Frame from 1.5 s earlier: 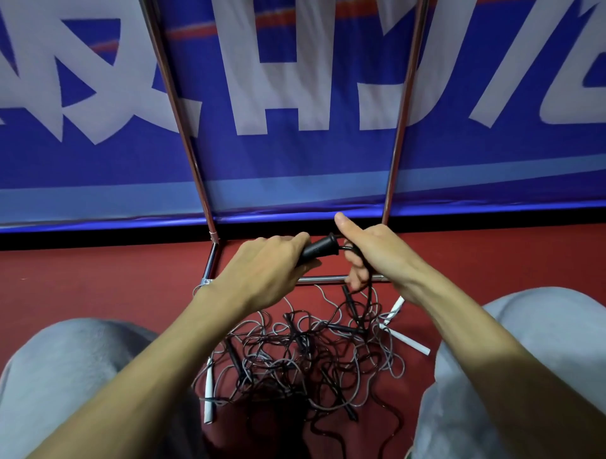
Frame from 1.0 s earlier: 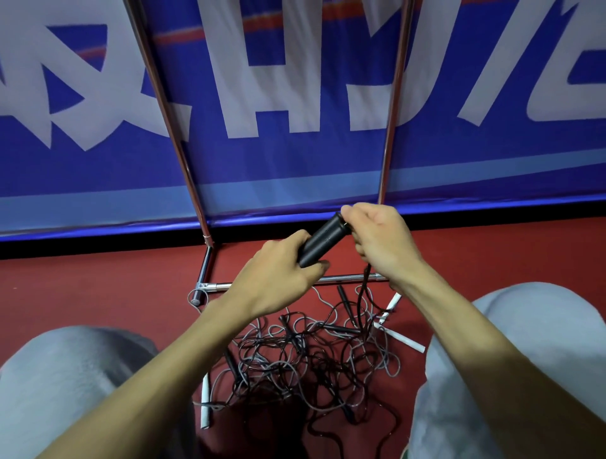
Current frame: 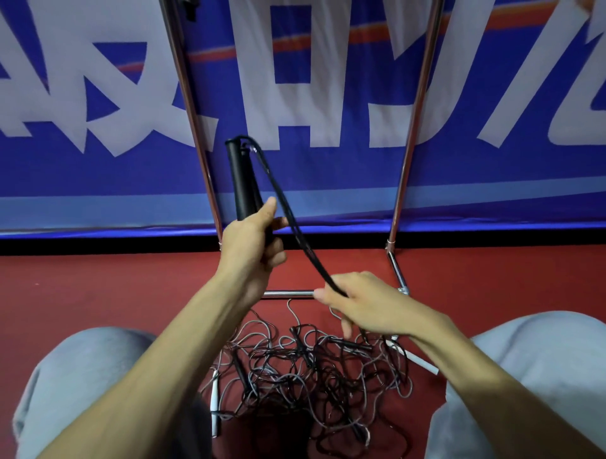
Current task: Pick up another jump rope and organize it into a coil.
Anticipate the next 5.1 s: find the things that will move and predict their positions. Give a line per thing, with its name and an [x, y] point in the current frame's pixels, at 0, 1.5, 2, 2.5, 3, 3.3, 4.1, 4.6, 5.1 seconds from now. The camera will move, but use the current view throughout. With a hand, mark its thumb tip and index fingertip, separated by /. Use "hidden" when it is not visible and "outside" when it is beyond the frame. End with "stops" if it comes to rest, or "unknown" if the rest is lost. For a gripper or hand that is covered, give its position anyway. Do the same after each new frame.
black jump rope: [250, 203] [352, 282] [315, 246] [329, 286] [336, 303] [354, 280] [301, 222] [325, 284] [361, 318]
right hand: [312, 291]/[335, 307] [363, 239]/[376, 252] [334, 324]/[347, 324] [354, 270]/[355, 273] [338, 268]/[353, 277] [360, 252]/[371, 260] [343, 305]/[356, 310] [377, 286]/[363, 300] [358, 259]/[383, 267]

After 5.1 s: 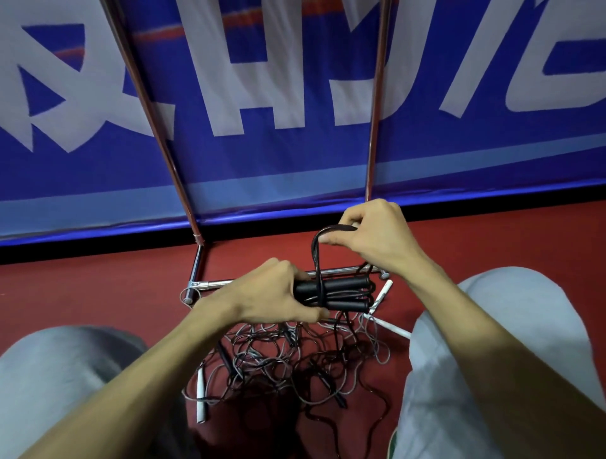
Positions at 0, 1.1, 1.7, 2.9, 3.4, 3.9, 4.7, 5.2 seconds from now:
black jump rope: [322, 292] [280, 226] [319, 299] [269, 215] [303, 274] [306, 247] [272, 230] [313, 289]
left hand: [327, 317]/[304, 310] [279, 238]/[262, 228] [324, 325]/[304, 304] [274, 225]/[264, 216] [292, 294]/[293, 274] [311, 259]/[301, 261] [277, 241]/[269, 227] [307, 303]/[312, 286]
right hand: [315, 236]/[340, 241] [332, 296]/[332, 289] [316, 243]/[330, 246] [317, 285]/[327, 284] [323, 231]/[319, 230] [328, 204]/[349, 222] [327, 281]/[334, 285] [319, 241]/[319, 239]

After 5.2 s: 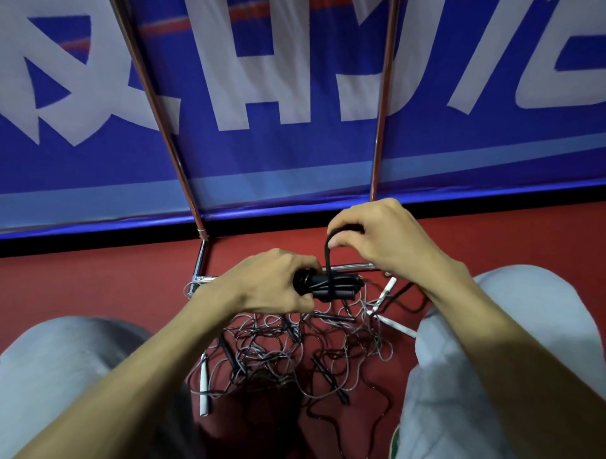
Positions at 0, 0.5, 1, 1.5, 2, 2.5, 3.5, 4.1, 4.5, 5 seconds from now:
black jump rope: [318, 284] [314, 237] [276, 214] [281, 234] [312, 274] [288, 236] [310, 271] [298, 236] [259, 217] [286, 247]
left hand: [312, 298]/[317, 282] [320, 246]/[322, 248] [278, 199]/[283, 205] [278, 250]/[279, 225] [320, 300]/[327, 274] [299, 224]/[303, 209] [317, 295]/[310, 264] [308, 227]/[307, 176] [272, 198]/[269, 194] [294, 258]/[288, 234]
right hand: [325, 237]/[325, 234] [343, 221]/[359, 239] [327, 261]/[350, 268] [303, 266]/[313, 274] [316, 220]/[340, 236] [313, 229]/[329, 264] [326, 229]/[322, 229] [327, 209]/[330, 227] [315, 240]/[331, 251] [302, 288]/[322, 282]

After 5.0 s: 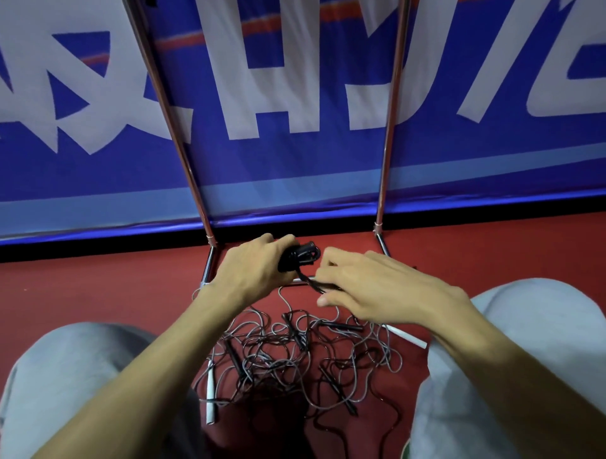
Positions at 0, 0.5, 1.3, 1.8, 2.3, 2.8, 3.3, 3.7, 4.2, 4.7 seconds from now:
black jump rope: [295, 256] [322, 273] [273, 238] [295, 262] [319, 282] [316, 269] [315, 279] [319, 282] [311, 274] [302, 269]
left hand: [303, 267]/[297, 243] [337, 290]/[326, 275] [289, 199]/[289, 211] [312, 292]/[296, 251] [332, 295]/[312, 289] [329, 276]/[331, 274] [331, 273]/[336, 265] [339, 289]/[337, 276] [328, 254]/[342, 224] [311, 229]/[332, 226]
right hand: [312, 298]/[332, 292] [337, 230]/[339, 233] [325, 225]/[334, 269] [309, 282]/[318, 286] [321, 251]/[316, 255] [338, 232]/[332, 239] [338, 212]/[347, 217] [355, 189]/[352, 215] [368, 191]/[345, 200] [339, 214]/[332, 183]

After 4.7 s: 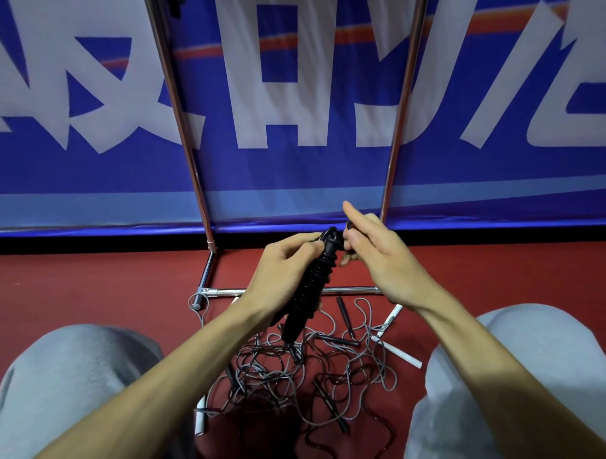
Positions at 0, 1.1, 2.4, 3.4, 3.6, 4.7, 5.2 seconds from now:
black jump rope: [309, 282] [295, 284] [309, 266] [301, 264] [301, 264] [310, 289] [291, 289]
left hand: [320, 243]/[341, 242] [310, 244]/[310, 252] [328, 259]/[329, 230] [325, 278]/[306, 241] [322, 279]/[307, 240] [316, 295]/[319, 275] [312, 278]/[323, 274]
right hand: [348, 230]/[342, 199] [333, 246]/[325, 226] [331, 250]/[331, 250] [323, 259]/[325, 256] [315, 259]/[315, 248] [319, 286]/[328, 291] [350, 230]/[345, 236]

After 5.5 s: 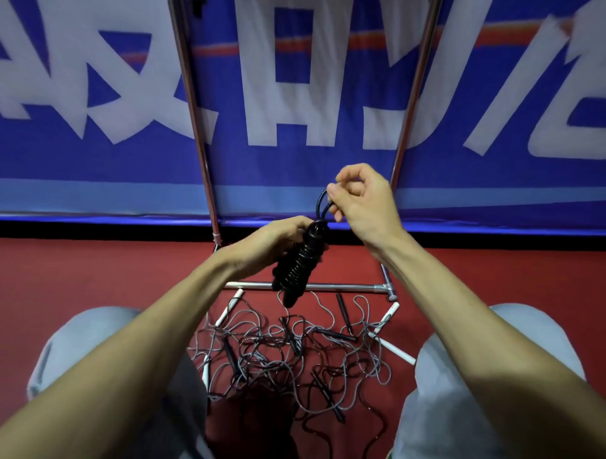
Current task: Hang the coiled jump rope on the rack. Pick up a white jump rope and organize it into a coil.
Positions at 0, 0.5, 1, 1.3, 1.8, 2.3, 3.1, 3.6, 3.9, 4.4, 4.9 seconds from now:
black jump rope: [301, 260] [306, 70] outside outside outside outside hidden hidden hidden hidden hidden
white-handled jump rope with grey cord: [232, 345] [232, 345] [232, 345] [232, 345] [232, 345] [232, 345] [232, 345] [232, 345] [229, 296] [229, 310] [226, 310]
left hand: [308, 240]/[326, 238] outside outside outside outside outside [271, 241]/[279, 239] [251, 302]/[258, 303] [238, 294]/[240, 299] [246, 300]/[234, 309] [242, 299]/[233, 309]
right hand: [330, 188]/[338, 183] outside outside outside outside outside [299, 201]/[296, 206] [285, 281]/[281, 286] [268, 288]/[264, 289] [261, 296]/[257, 295] [262, 291]/[259, 292]

